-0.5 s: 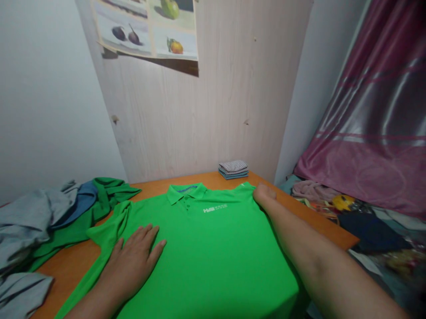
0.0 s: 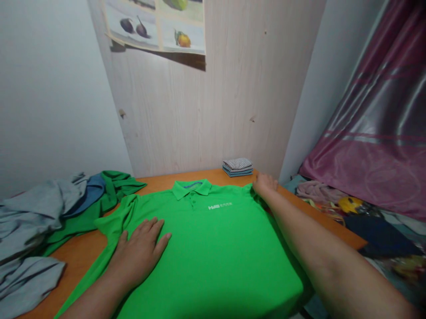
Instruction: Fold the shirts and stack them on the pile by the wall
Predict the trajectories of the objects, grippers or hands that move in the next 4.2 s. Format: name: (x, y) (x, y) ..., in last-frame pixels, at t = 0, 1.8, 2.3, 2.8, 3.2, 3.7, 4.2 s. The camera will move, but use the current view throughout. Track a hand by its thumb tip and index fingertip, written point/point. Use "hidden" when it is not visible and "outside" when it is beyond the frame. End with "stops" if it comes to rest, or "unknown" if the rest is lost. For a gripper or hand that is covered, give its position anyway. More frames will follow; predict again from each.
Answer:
bright green polo shirt: (203, 248) (202, 249) (200, 249) (199, 247) (201, 244) (199, 244) (196, 241)
right hand: (254, 182)/(254, 180) (262, 189)/(265, 188) (268, 189)/(270, 187) unknown

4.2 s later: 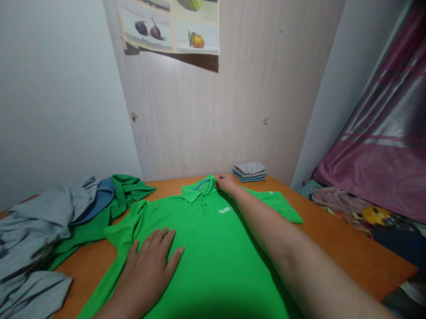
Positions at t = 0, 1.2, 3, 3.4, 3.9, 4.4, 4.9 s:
bright green polo shirt: (208, 253) (215, 257) (215, 258) (216, 258) (217, 263) (213, 268) (208, 272)
right hand: (212, 182)/(215, 180) (244, 195)/(243, 196) (263, 185)/(259, 185) (248, 192)/(250, 189) (237, 195)/(241, 189) (219, 210)/(224, 199) (218, 210)/(224, 199)

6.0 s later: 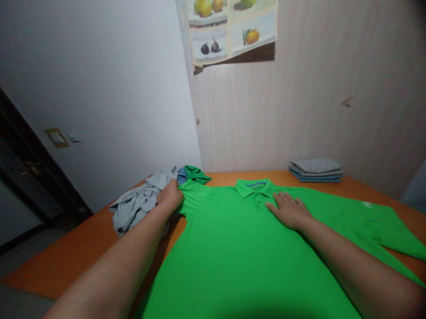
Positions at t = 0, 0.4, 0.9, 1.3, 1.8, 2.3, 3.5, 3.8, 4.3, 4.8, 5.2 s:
bright green polo shirt: (253, 248) (253, 248) (255, 251) (254, 250) (257, 247) (256, 240) (264, 235) (265, 235) (261, 243) (261, 252) (264, 249)
left hand: (182, 192)/(180, 187) (195, 189)/(192, 180) (205, 191)/(205, 194) (208, 207)/(207, 209) (226, 206)/(217, 196) (236, 191)/(232, 190) (255, 191)/(249, 186) (256, 191)/(248, 183) (242, 217)/(228, 202) (243, 225)/(230, 209) (243, 225)/(230, 209)

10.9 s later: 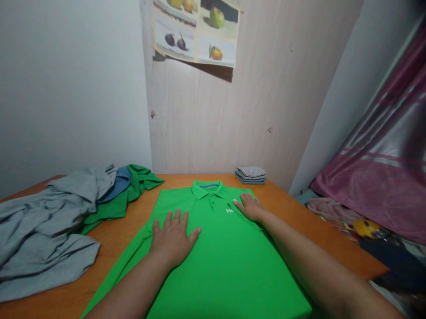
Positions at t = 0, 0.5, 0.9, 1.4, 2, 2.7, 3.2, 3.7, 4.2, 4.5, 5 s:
bright green polo shirt: (215, 250) (213, 249) (211, 252) (211, 257) (211, 257) (215, 248) (213, 245) (213, 279) (218, 272) (217, 259) (213, 251)
right hand: (233, 202)/(241, 195) (229, 211)/(235, 200) (229, 212)/(234, 201) (253, 227)/(252, 216) (293, 267)/(282, 255) (319, 309)/(317, 302) outside/(306, 318) outside outside (415, 312)/(390, 265) (321, 226)/(314, 211)

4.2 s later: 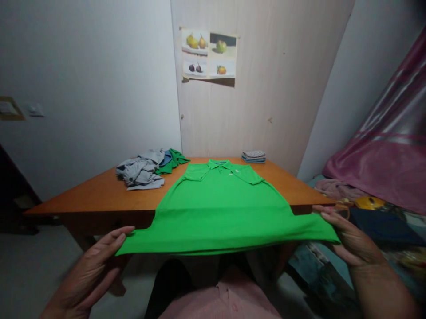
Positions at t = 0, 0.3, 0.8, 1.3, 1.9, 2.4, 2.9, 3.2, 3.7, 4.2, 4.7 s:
bright green polo shirt: (223, 209) (220, 194) (220, 196) (220, 189) (217, 194) (216, 197) stops
right hand: (319, 217)/(313, 207) (303, 194)/(302, 180) (281, 173)/(279, 166) (267, 154)/(265, 152) (257, 154)/(256, 154) (255, 157)/(254, 157) (254, 158)/(253, 158) (253, 159)/(253, 159) (236, 167)/(235, 166) (226, 162)/(227, 161) (222, 166)/(225, 164)

